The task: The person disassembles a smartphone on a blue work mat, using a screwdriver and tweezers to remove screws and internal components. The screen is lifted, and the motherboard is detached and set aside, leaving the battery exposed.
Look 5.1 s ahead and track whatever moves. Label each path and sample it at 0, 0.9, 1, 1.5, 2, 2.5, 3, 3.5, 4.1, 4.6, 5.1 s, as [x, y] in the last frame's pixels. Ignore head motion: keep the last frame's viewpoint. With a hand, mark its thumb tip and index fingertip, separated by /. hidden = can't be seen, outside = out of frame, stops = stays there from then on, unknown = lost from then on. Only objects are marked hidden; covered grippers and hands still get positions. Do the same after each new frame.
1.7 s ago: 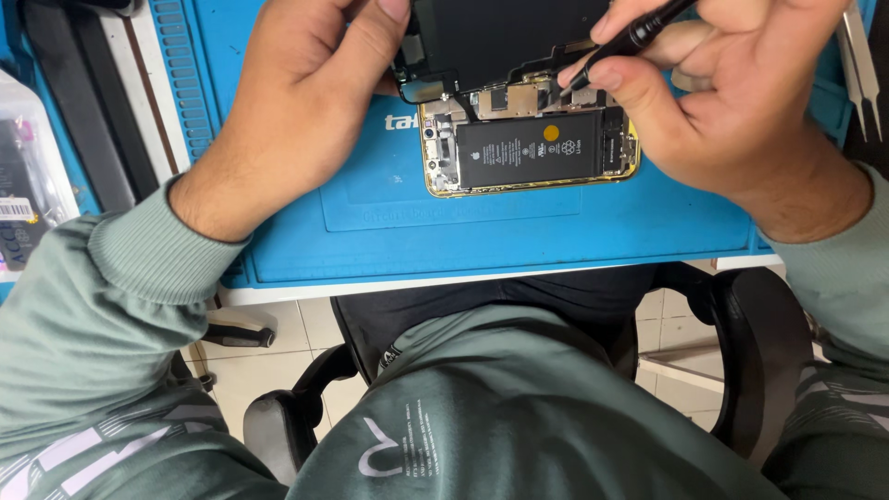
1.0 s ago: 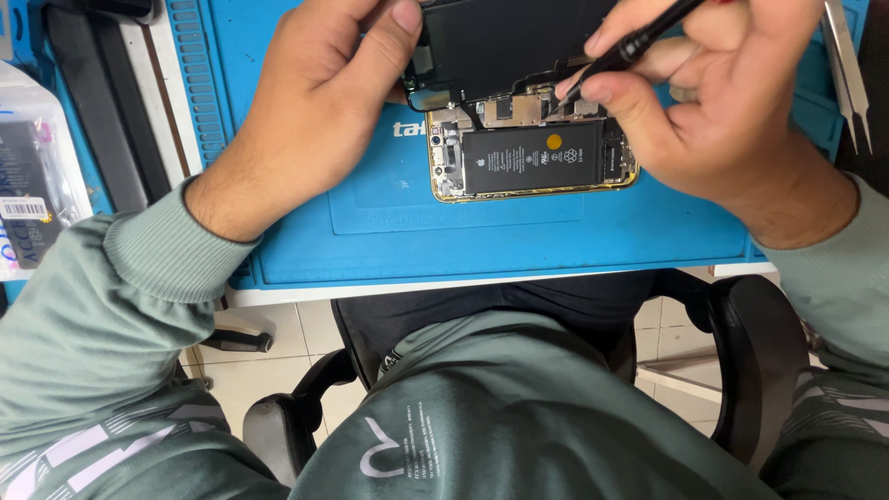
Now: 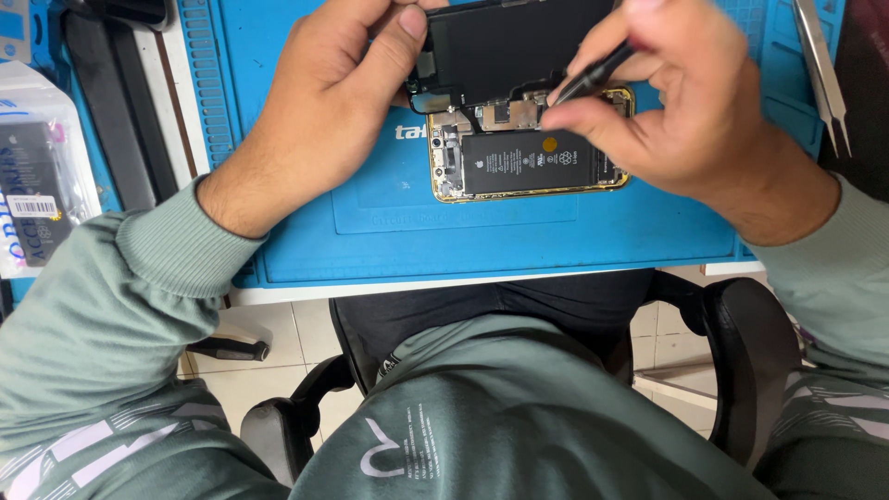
black smartphone screen: [514, 49] [513, 48] [513, 47] [515, 46] [518, 44] [525, 44] [543, 63] [557, 90] [557, 92] [557, 89] [545, 51]
black screwdriver with red cap: [597, 71] [587, 92] [590, 84] [592, 83] [607, 67] [681, 49] outside outside outside hidden hidden
left hand: [411, 20]/[450, 6] [417, 16]/[445, 16] [416, 17]/[446, 17] [416, 17]/[445, 9] [417, 18]/[444, 16] [417, 20]/[438, 24] [440, 59]/[462, 53] [459, 120]/[477, 107] [460, 124]/[482, 103] [459, 115]/[480, 94] [422, 37]/[442, 29]
right hand: [558, 120]/[628, 22] [584, 103]/[615, 62] [576, 109]/[617, 59] [582, 103]/[621, 28] [582, 93]/[653, 2] [640, 85]/outside outside outside [550, 3]/outside [671, 2]/outside [803, 1]/outside

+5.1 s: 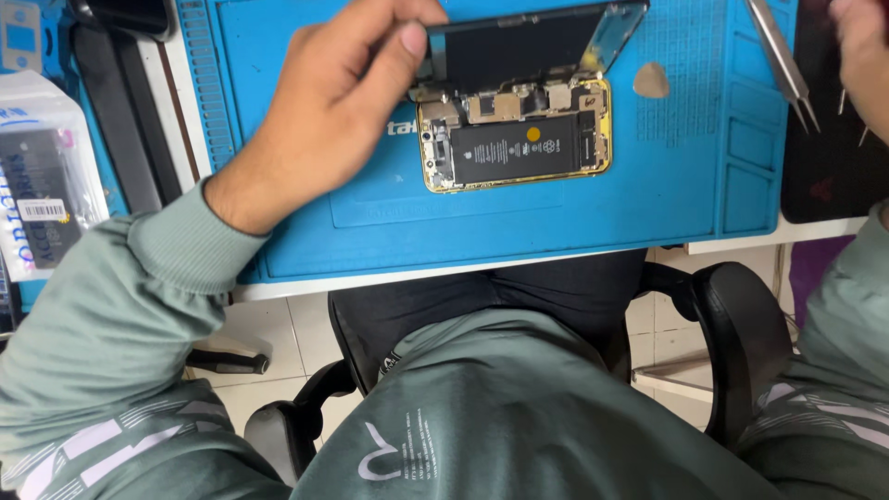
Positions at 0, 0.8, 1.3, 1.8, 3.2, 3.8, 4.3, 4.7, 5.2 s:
black smartphone screen: [525, 49] [505, 48] [507, 56] [507, 57] [505, 55] [505, 55] [505, 55] [505, 53] [526, 56]
silver metal tweezers: [781, 58] [673, 211] [624, 195] [621, 192] [617, 191] [616, 192] [617, 191] [617, 196] [766, 228]
small L-shaped metal bracket: [545, 112] [545, 112] [545, 112] [545, 112] [543, 115] [543, 117] [544, 117] [547, 117] [721, 143]
left hand: [409, 39]/[428, 32] [399, 21]/[417, 47] [397, 34]/[415, 54] [399, 34]/[414, 61] [400, 33]/[414, 56] [395, 35]/[412, 58] [396, 33]/[412, 60] [401, 31]/[408, 63] [409, 58]/[428, 51]
right hand: outside [642, 194]/[674, 176] [601, 197]/[592, 163] [596, 192]/[587, 159] [595, 191]/[583, 158] [596, 186]/[580, 158] [601, 178]/[580, 160] [608, 181]/[587, 165] [742, 252]/[741, 221]

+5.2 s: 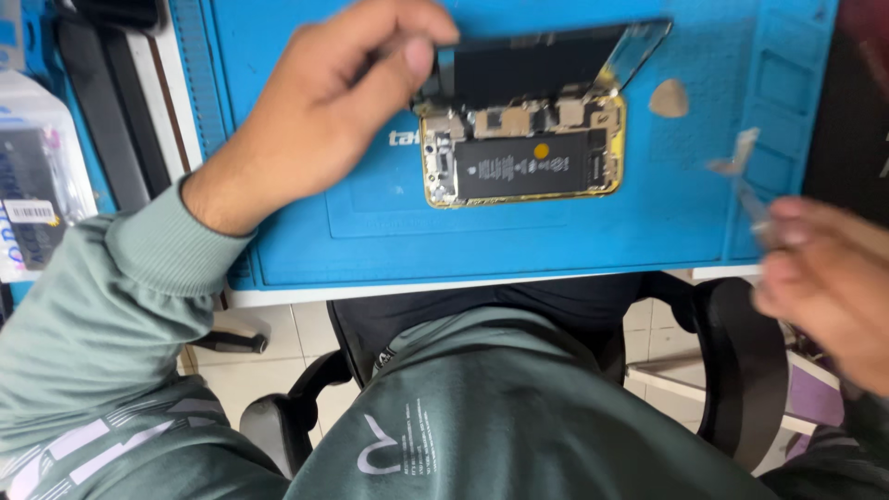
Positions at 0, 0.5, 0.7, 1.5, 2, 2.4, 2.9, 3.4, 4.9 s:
black smartphone screen: [539, 64] [548, 130] [551, 130] [559, 121] [538, 62] [522, 67] [503, 73] [503, 73] [528, 63]
silver metal tweezers: [775, 250] [696, 91] [683, 90] [660, 96] [741, 112] [809, 126] [604, 88] [600, 85] [803, 50]
small L-shaped metal bracket: [736, 160] [596, 12] [585, 19] [559, 25] hidden hidden hidden hidden hidden
left hand: [415, 62]/[435, 54] [443, 183]/[471, 164] [444, 184]/[476, 161] [449, 166]/[476, 150] [421, 60]/[429, 64] unknown
right hand: [748, 271]/[749, 240] [669, 114]/[656, 66] [658, 115]/[640, 67] [658, 96]/[623, 76] [827, 85]/[806, 56] [722, 138]/[698, 125] [570, 128]/[595, 129] [567, 125]/[582, 117] [813, 89]/[814, 59]

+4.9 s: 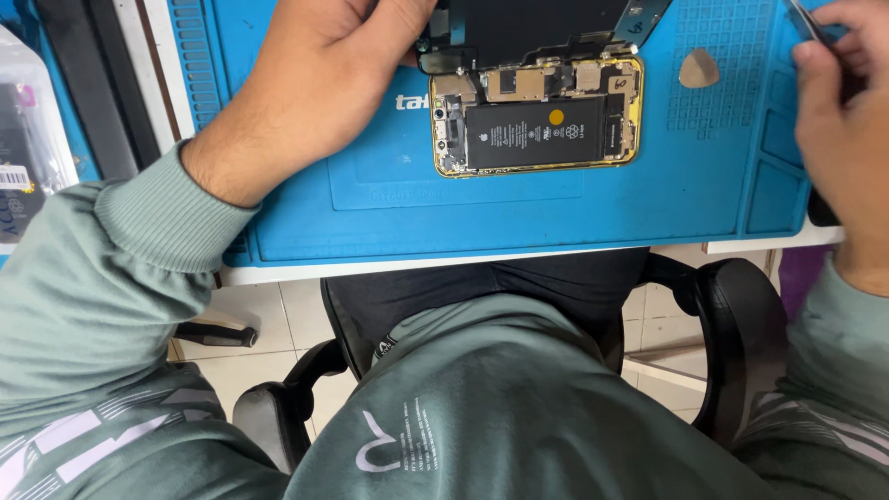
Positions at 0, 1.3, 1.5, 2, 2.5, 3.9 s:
black smartphone screen: [539, 28] [570, 21] [572, 21] [570, 26] [574, 28] [577, 29]
silver metal tweezers: [810, 28] [770, 29] stops
left hand: outside/[427, 32] [455, 10]/[447, 42] [480, 32]/[444, 53] [476, 53]/[465, 36] [469, 44]/[464, 29] [497, 100]/[481, 21]
right hand: [819, 67]/[821, 36] [538, 99]/[547, 86] [530, 101]/[551, 90] [530, 95]/[553, 87] [539, 100]/[558, 71] [546, 97]/[565, 78]

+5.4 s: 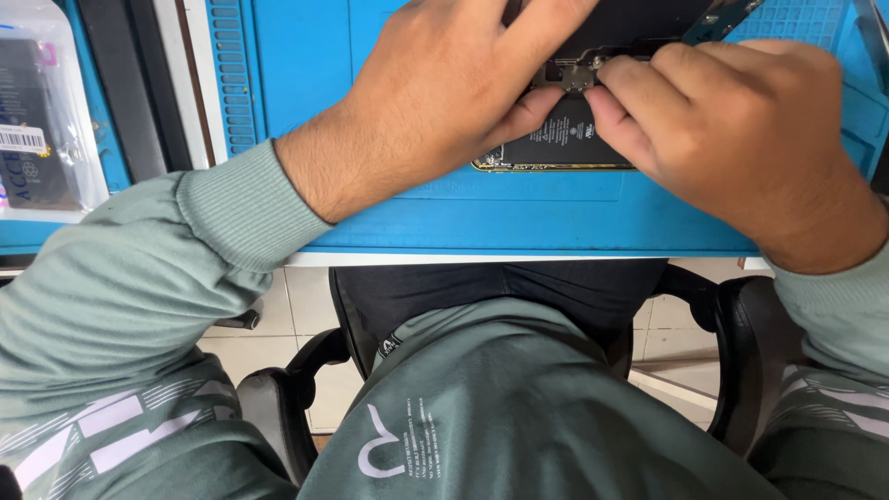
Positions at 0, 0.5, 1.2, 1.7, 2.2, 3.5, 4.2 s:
black smartphone screen: [639, 24] [655, 35] [636, 11] [639, 12] [642, 12] outside [626, 8]
left hand: [548, 96]/outside [529, 47]/[567, 2] [539, 24]/[535, 6] unknown
right hand: [596, 94]/[632, 81] [607, 86]/[625, 83] [608, 88]/[614, 71] [589, 102]/[592, 79] [585, 100]/[584, 80] [569, 87]/[568, 93] [607, 86]/[615, 75]

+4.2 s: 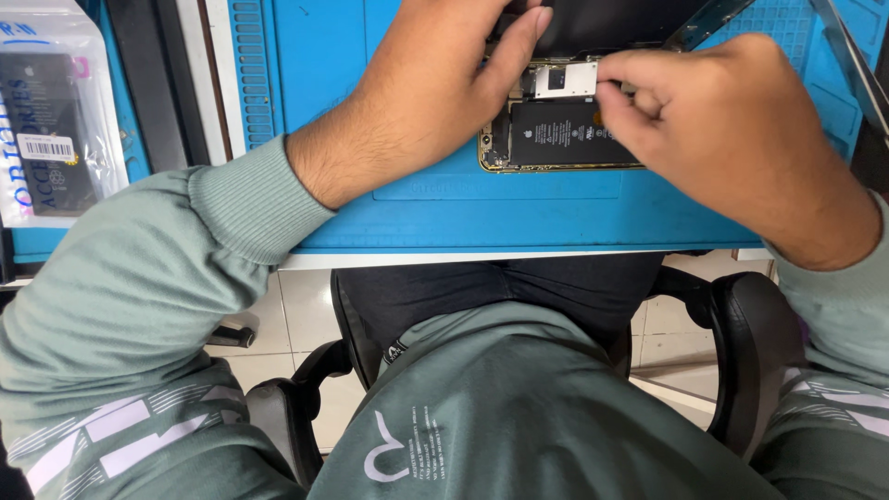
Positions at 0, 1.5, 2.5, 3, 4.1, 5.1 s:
left hand: [535, 25]/[527, 24] [534, 25]/[523, 17] [533, 24]/[525, 16] [533, 20]/[530, 4] [532, 20]/[523, 8] [529, 19]/[518, 9]
right hand: [602, 94]/[609, 84] [594, 69]/[591, 67] [592, 98]/[600, 78] [593, 99]/[604, 94] [603, 81]/[608, 74] [590, 88]/[608, 80]

